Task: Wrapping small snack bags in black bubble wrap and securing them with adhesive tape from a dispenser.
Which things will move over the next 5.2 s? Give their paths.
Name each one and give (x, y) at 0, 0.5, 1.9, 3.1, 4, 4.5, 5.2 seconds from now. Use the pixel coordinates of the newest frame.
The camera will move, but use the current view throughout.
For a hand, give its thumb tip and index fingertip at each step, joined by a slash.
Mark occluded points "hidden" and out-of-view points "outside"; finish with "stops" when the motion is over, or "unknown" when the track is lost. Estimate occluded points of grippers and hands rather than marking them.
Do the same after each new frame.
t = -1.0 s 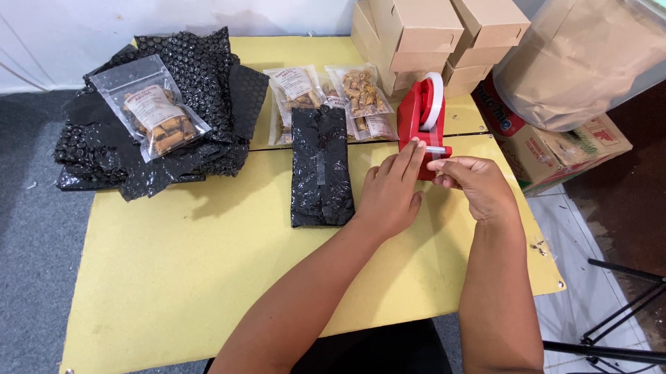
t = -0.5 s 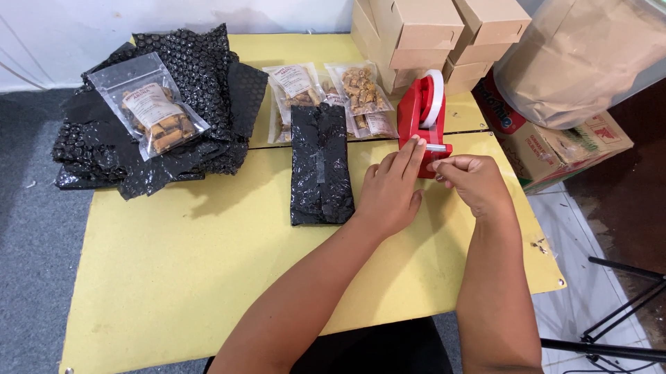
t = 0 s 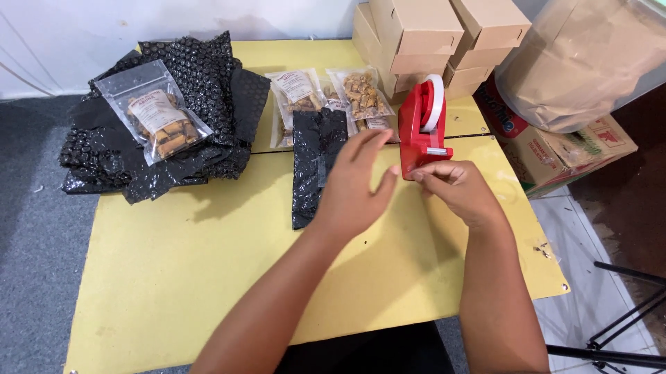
piece of clear tape: (416, 172) (360, 178) (329, 159) (326, 160) (325, 161) (327, 162) (330, 163)
left hand: (392, 170)/(391, 132) (357, 179)/(356, 172) (318, 168)/(323, 163) (315, 161)/(328, 156) (318, 164)/(327, 159) (321, 164)/(328, 159) (328, 169)/(330, 157)
right hand: (417, 177)/(409, 172) (367, 193)/(357, 182) (332, 158)/(332, 155) (334, 158)/(333, 159) stops

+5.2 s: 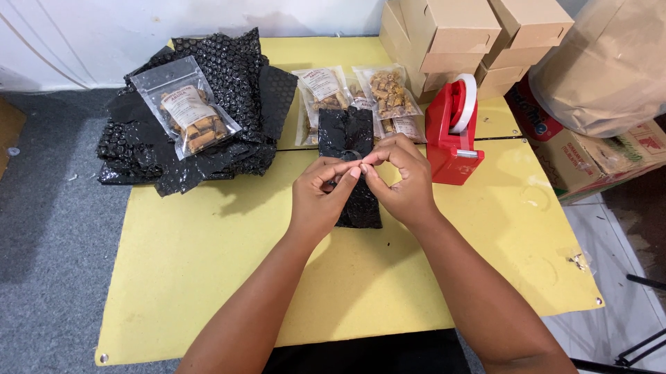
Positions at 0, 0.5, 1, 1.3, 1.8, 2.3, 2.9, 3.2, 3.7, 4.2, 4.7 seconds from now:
piece of clear tape: (360, 165) (355, 164) (350, 163) (354, 158) (359, 165) (365, 170) (323, 140) (349, 182) (349, 193) (346, 181) (350, 182)
left hand: (357, 171)/(360, 158) (351, 168)/(352, 165) (340, 160)/(358, 158) (329, 158)/(346, 149) (358, 173)/(360, 159) (364, 179)/(369, 174) (321, 160)/(321, 138) (345, 217)/(348, 187) (334, 217)/(347, 192) (343, 221)/(344, 181) (341, 214)/(349, 184)
right hand: (362, 162)/(366, 162) (357, 169)/(375, 154) (357, 163)/(360, 161) (373, 155)/(371, 157) (364, 166)/(366, 168) (367, 161)/(366, 162) (368, 163)/(361, 158) (358, 212)/(356, 205) (357, 227)/(358, 212) (362, 220)/(361, 210) (355, 228)/(355, 211)

